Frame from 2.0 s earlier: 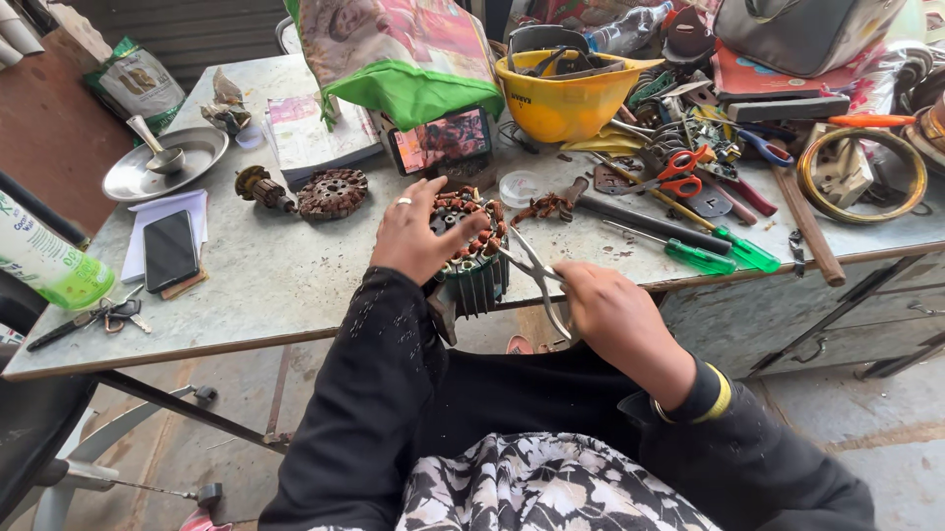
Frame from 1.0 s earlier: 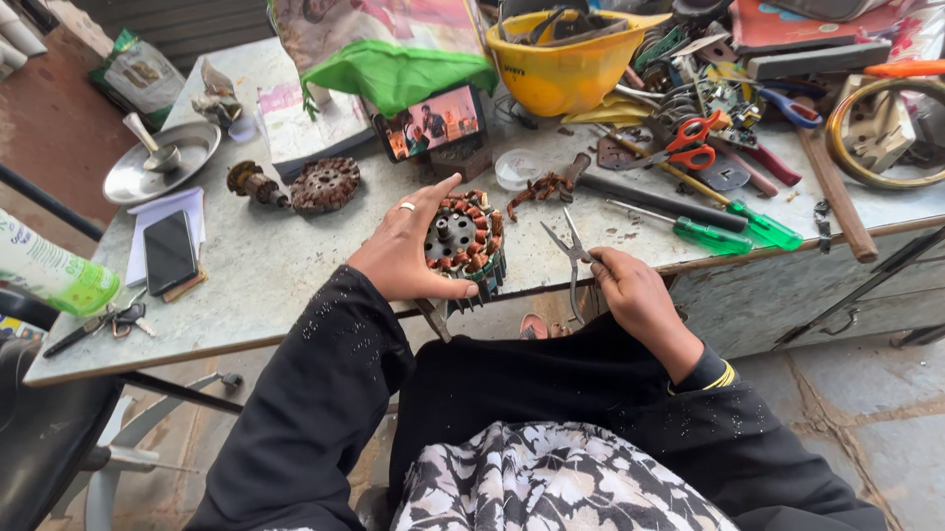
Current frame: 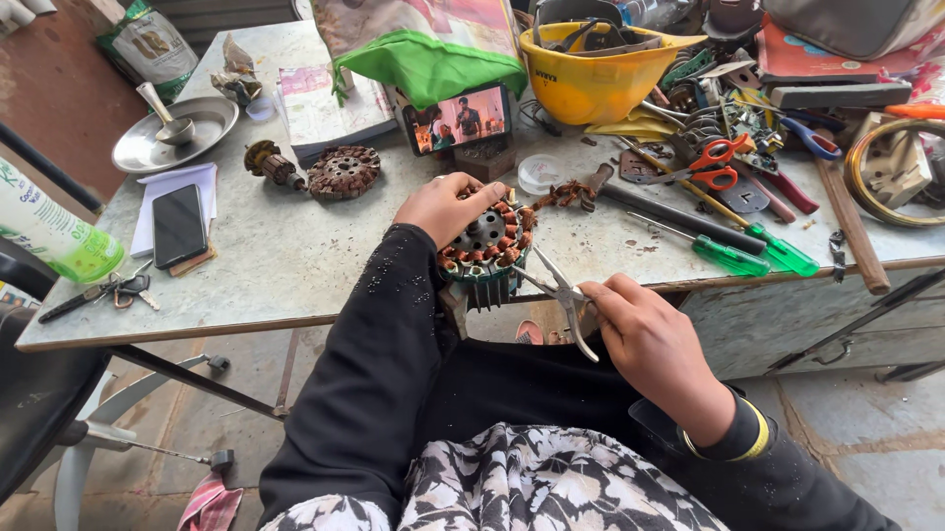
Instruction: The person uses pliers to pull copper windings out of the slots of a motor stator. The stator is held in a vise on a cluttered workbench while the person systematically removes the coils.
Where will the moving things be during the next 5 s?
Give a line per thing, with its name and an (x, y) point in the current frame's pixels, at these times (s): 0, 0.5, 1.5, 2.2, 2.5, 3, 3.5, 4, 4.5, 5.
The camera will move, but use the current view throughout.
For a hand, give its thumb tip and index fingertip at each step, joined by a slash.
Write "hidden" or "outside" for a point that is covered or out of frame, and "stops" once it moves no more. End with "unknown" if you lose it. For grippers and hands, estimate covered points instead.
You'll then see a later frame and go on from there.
metal long-nose pliers: (567, 296) (570, 285) (551, 256) (559, 231) (570, 234) (565, 257) (561, 259) (561, 261) (559, 262) (553, 276)
motor stator with copper windings: (486, 236) (493, 233) (494, 221) stops
left hand: (503, 188)/(478, 197) (514, 187)/(483, 198) (532, 208)/(482, 183) (531, 200)/(476, 184) (529, 194)/(475, 185) (526, 198)/(476, 186) (530, 204)/(481, 187) (520, 193)/(474, 185) (522, 189)/(474, 179) (522, 199)/(477, 188)
right hand: (599, 317)/(584, 287) (601, 311)/(586, 278) (579, 298)/(571, 241) (592, 237)/(569, 200) (606, 247)/(603, 244) (570, 303)/(597, 289) (606, 264)/(549, 282) (581, 300)/(582, 262) (569, 316)/(572, 288) (595, 283)/(537, 291)

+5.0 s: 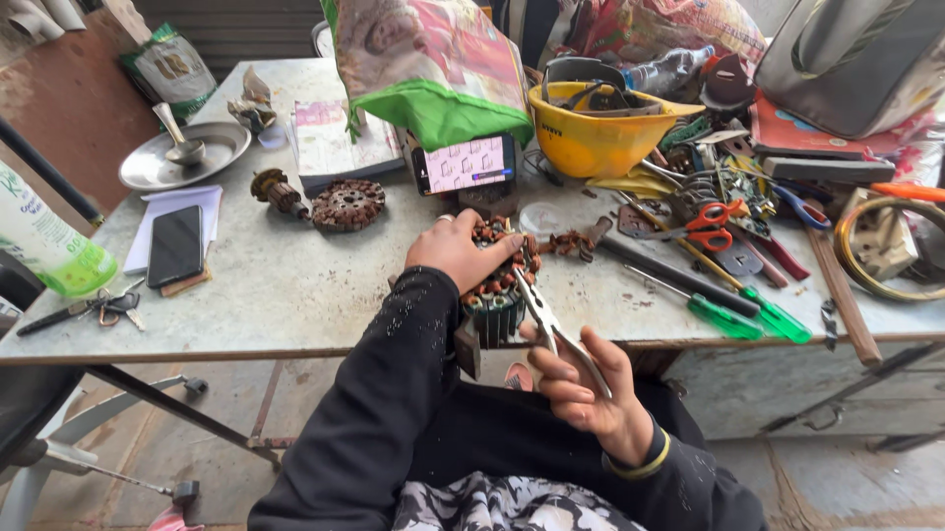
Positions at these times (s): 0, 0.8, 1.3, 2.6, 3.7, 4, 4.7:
metal long-nose pliers: (548, 322) (548, 320) (553, 308) (556, 319) (555, 308) (558, 310) (600, 256)
left hand: (521, 243)/(477, 229) (531, 238)/(485, 220) (529, 235)/(485, 219) (535, 250)/(496, 234) stops
right hand: (590, 332)/(531, 336) (553, 339)/(540, 359) (564, 351)/(567, 300) (579, 329)/(573, 364) (563, 330)/(568, 355) (563, 331)/(580, 319) (595, 275)/(599, 272)

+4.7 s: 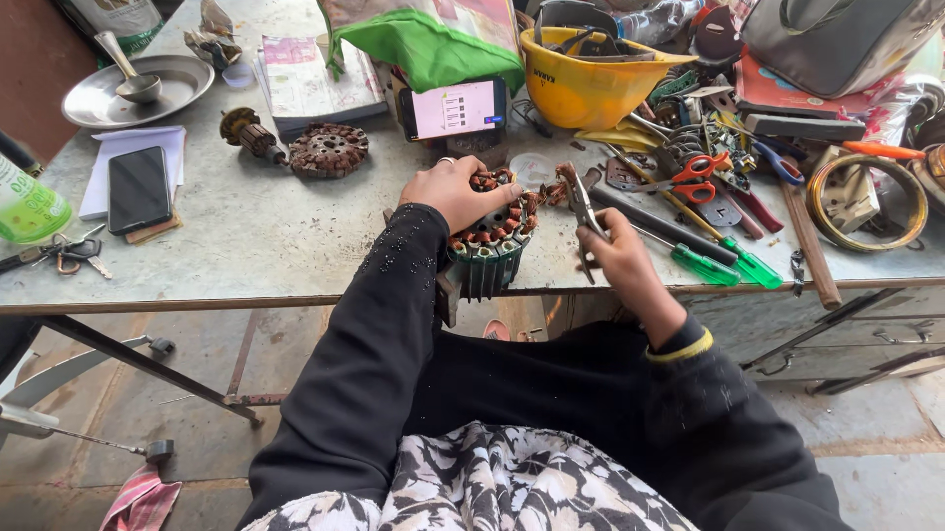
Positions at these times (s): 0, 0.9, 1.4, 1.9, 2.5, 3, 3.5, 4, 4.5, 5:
metal long-nose pliers: (583, 211) (598, 205) (614, 205) (587, 256) (568, 253) (566, 245) (562, 238) (563, 221) (560, 237) (561, 252)
right hand: (578, 230)/(581, 228) (620, 202)/(618, 201) (640, 218)/(625, 201) (614, 270)/(598, 240) (592, 274)/(575, 239) (581, 260)/(568, 226) (554, 281)/(594, 229) (594, 239)/(582, 213) (576, 261)/(588, 248) (563, 296)/(574, 292)

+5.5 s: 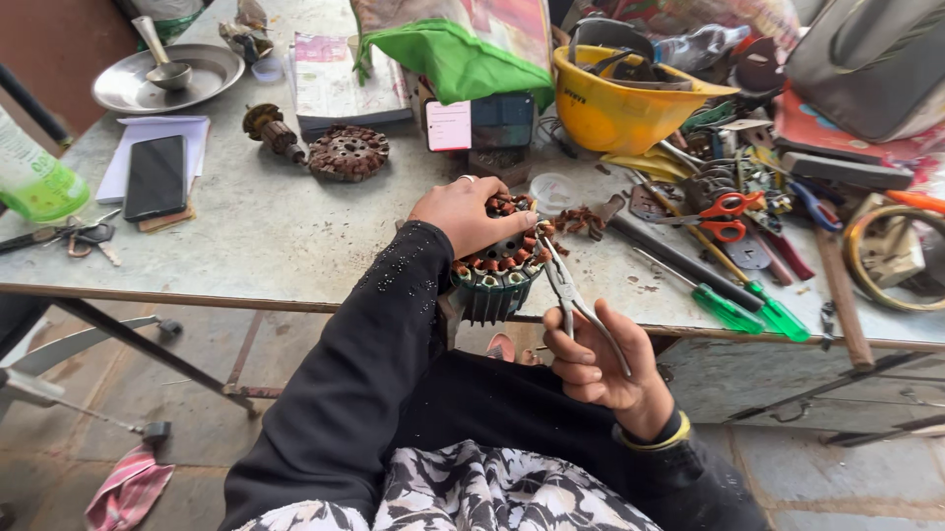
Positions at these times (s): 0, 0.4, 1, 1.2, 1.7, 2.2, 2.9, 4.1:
metal long-nose pliers: (563, 286) (566, 285) (560, 282) (565, 300) (545, 298) (552, 307) (572, 292) (561, 277)
right hand: (603, 302)/(554, 324) (565, 321)/(565, 324) (560, 337)/(568, 313) (593, 329)/(557, 334) (557, 319)/(548, 350) (550, 349)/(543, 343) (591, 330)/(597, 281) (572, 308)/(588, 304)

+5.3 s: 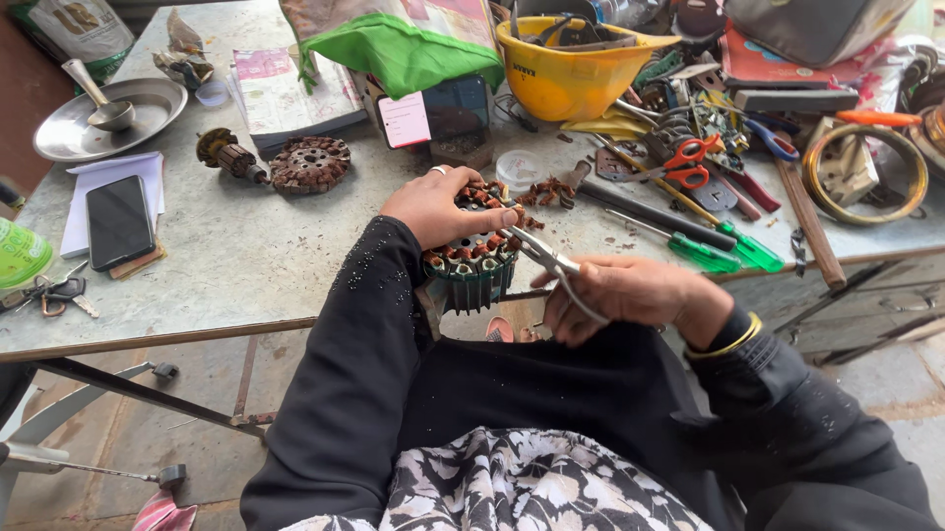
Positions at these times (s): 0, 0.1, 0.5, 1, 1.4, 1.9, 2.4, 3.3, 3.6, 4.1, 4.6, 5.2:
metal long-nose pliers: (552, 261) (548, 265) (540, 267) (540, 250) (544, 260) (534, 283) (529, 277) (526, 320) (533, 309) (577, 232) (567, 217) (576, 214)
motor stator with copper windings: (472, 232) (471, 231) (472, 232) (470, 224) (473, 228) (468, 237) (465, 237) (466, 253) (472, 247) (470, 226) (468, 208) (459, 212)
copper wire coil: hidden hidden hidden hidden hidden hidden (508, 246) (516, 287) (509, 283) (574, 197) (527, 220) (524, 221)
left hand: (513, 225)/(473, 183) (515, 225)/(473, 181) (506, 192)/(475, 182) (505, 195)/(463, 189) (512, 204)/(466, 190) (511, 224)/(466, 190) (507, 223)/(464, 186) (504, 239)/(476, 211) (511, 236)/(476, 202) (502, 208)/(468, 186) (486, 179)/(435, 176) (486, 186)/(436, 177)
right hand: (585, 270)/(538, 283) (583, 279)/(540, 311) (550, 296)/(569, 290) (550, 266)/(559, 247) (541, 295)/(551, 306) (548, 309)/(542, 335) (547, 294)/(521, 313) (548, 332)/(552, 380) (526, 328)/(507, 335) (582, 264)/(586, 266) (591, 238)/(584, 209) (609, 218)/(596, 204)

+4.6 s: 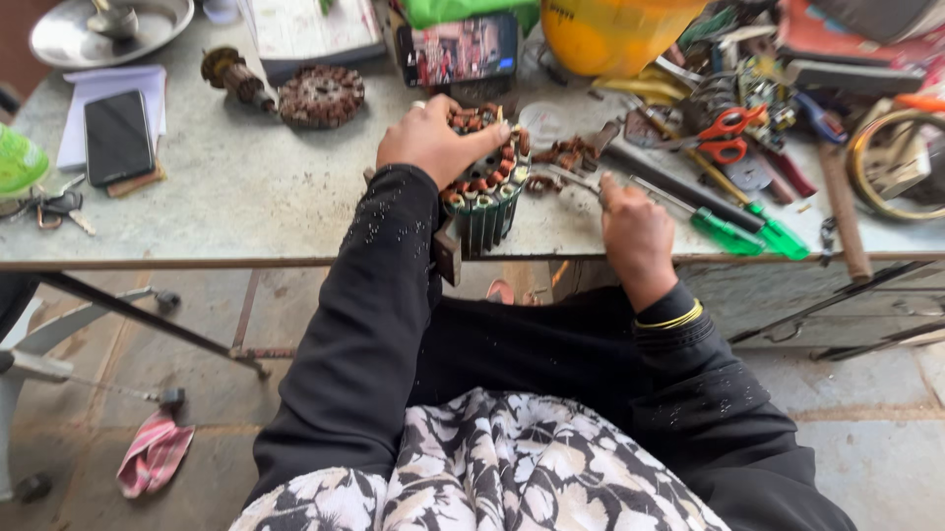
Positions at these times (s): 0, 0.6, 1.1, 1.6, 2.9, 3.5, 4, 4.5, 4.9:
metal long-nose pliers: (585, 183) (594, 180) (639, 170) (669, 182) (672, 188) (650, 173) (654, 182) (656, 183) (652, 172)
motor stator with copper windings: (483, 162) (475, 164) (477, 161) (467, 181) stops
left hand: (505, 133)/(451, 125) (505, 140)/(453, 126) (505, 138)/(451, 121) (323, 169)/(317, 146) (495, 331)/(500, 323) (550, 340)/(559, 335) (538, 320)/(557, 285) (473, 438)/(502, 416) (519, 370)/(517, 323)
right hand: (607, 208)/(603, 176) (629, 188)/(617, 172) (649, 188)/(653, 155) (663, 189)/(668, 170) (663, 185)/(667, 181) (653, 188)/(661, 162) (648, 188)/(659, 181) (648, 183)/(657, 178) (649, 175)/(659, 158)

